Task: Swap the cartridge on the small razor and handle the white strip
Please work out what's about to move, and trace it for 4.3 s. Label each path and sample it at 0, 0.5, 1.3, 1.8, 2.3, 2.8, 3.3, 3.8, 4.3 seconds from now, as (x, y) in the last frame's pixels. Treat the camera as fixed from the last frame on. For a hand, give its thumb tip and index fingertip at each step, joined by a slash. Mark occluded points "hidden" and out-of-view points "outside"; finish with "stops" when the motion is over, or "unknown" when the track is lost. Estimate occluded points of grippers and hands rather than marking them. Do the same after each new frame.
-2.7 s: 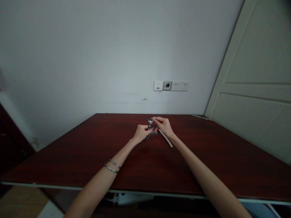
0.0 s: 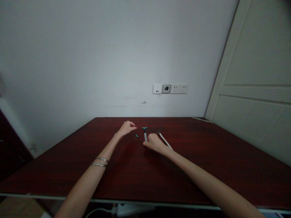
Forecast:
small razor with gray handle: (145, 136) (146, 139) (145, 142) stops
loose green razor cartridge: (137, 136) (137, 136) (136, 135) (137, 133) (150, 129) (150, 129) (151, 127) (150, 128) (150, 134)
left hand: (136, 128)/(136, 128) (137, 135)/(137, 133) (139, 138)/(138, 134) (139, 135)/(140, 130) (151, 133)/(152, 124) (151, 132)/(151, 124) (147, 125)/(148, 125) (150, 127)/(150, 127) (149, 133)/(150, 134)
right hand: (145, 143)/(148, 144) (144, 145)/(147, 145) (147, 135)/(152, 141) (156, 130)/(156, 134) (153, 128)/(152, 128) (152, 130)/(151, 130) (152, 129)/(152, 129) (152, 129)/(151, 130) (154, 131)/(152, 130)

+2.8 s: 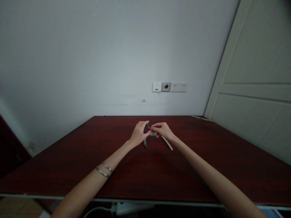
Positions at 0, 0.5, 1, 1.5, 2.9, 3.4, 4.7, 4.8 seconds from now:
loose green razor cartridge: (150, 127) (150, 125) (150, 126) (150, 133) (151, 129) (153, 131) (153, 134) (153, 134)
left hand: (150, 131)/(151, 123) (147, 123)/(147, 123) (149, 125)/(149, 126) (149, 132)/(150, 133) (150, 131)/(150, 132) (151, 135)/(150, 130) (151, 138)/(153, 127) (152, 138)/(153, 127)
right hand: (151, 128)/(151, 128) (152, 127)/(151, 127) (151, 128)/(151, 129) (153, 130)/(151, 128) (153, 130)/(153, 129) (157, 131)/(156, 131) (156, 133)/(155, 133) (156, 134)/(155, 133)

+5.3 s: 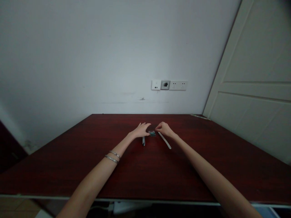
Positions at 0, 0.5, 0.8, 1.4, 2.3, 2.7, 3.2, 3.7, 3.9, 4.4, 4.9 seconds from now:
small razor with gray handle: (144, 140) (142, 136) (142, 136) (170, 124) (191, 131) (190, 131) (191, 131) stops
clear cartridge case: (152, 134) (152, 134) (152, 134) (152, 134) (152, 133) (152, 133) (152, 133) (164, 131) (166, 133) (191, 124) (199, 133)
left hand: (150, 134)/(152, 125) (137, 120)/(137, 121) (137, 120)/(138, 121) (145, 131)/(145, 126) (149, 136)/(150, 131) (151, 137)/(151, 131) (151, 137)/(150, 132) (161, 137)/(160, 130) (164, 138)/(163, 131) (158, 126)/(155, 127) (158, 131)/(155, 134)
right hand: (157, 130)/(155, 131) (141, 138)/(144, 137) (142, 140)/(144, 138) (170, 128)/(174, 130) (191, 134)/(195, 137) (190, 132)/(195, 136) (177, 130)/(180, 131) (165, 139)/(162, 129) (167, 139)/(165, 132) (193, 129)/(189, 122) (204, 138)/(196, 130)

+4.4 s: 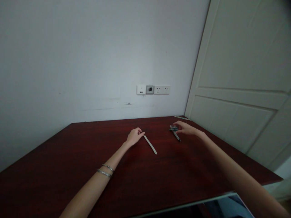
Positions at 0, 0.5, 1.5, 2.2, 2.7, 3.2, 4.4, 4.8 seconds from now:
clear cartridge case: (174, 128) (182, 135) stops
long white strip with dark tip: (150, 144) (150, 144) (150, 144) (151, 143) (154, 139) (189, 133) (186, 141) (186, 141)
left hand: (144, 133)/(142, 133) (145, 137)/(142, 140) (140, 134)/(140, 137) (143, 134)/(142, 137) (145, 129)/(145, 133) (152, 133)/(151, 133) (131, 137)/(130, 136) (129, 137)/(129, 137)
right hand: (176, 132)/(173, 125) (186, 139)/(180, 132) (173, 131)/(173, 129) (150, 146)/(153, 146) (153, 143)/(156, 145) (189, 136)/(191, 139) (183, 136)/(177, 132) (183, 139)/(176, 135)

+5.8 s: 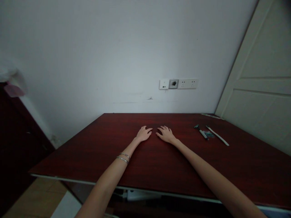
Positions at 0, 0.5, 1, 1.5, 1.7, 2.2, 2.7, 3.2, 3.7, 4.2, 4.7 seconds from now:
small razor with gray handle: (202, 133) (202, 133) (202, 133) (202, 133) (202, 133) (202, 131) (185, 123) (169, 121) (145, 128) stops
left hand: (151, 132)/(152, 129) (151, 132)/(152, 129) (151, 132)/(152, 129) (150, 132)/(151, 130) (150, 129)/(151, 129) (152, 127)/(153, 127) (160, 122)/(161, 123) (169, 121)/(170, 125) (146, 127)/(144, 130) (145, 129)/(143, 131) (145, 131)/(143, 132)
right hand: (157, 133)/(158, 129) (161, 131)/(161, 128) (161, 131)/(161, 130) (179, 124)/(179, 124) (199, 129)/(201, 130) (203, 135)/(205, 136) (186, 128)/(189, 130) (169, 128)/(172, 129) (205, 125)/(208, 127) unknown

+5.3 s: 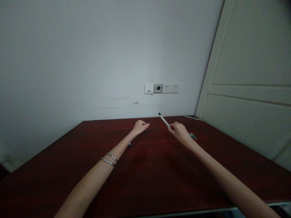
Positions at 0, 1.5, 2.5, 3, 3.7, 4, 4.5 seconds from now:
clear cartridge case: (193, 136) hidden (191, 135) (169, 132) (147, 134) stops
long white strip with dark tip: (167, 124) (139, 143) (139, 141) stops
left hand: (149, 124)/(147, 129) (139, 138)/(138, 141) (128, 129)/(127, 134) (127, 131)/(127, 135) (129, 134)/(127, 139) (130, 134)/(127, 138) (132, 137)/(127, 141)
right hand: (170, 127)/(170, 130) (176, 128)/(180, 132) (193, 138)/(188, 134) (170, 135)/(167, 127) (149, 138)/(146, 129) stops

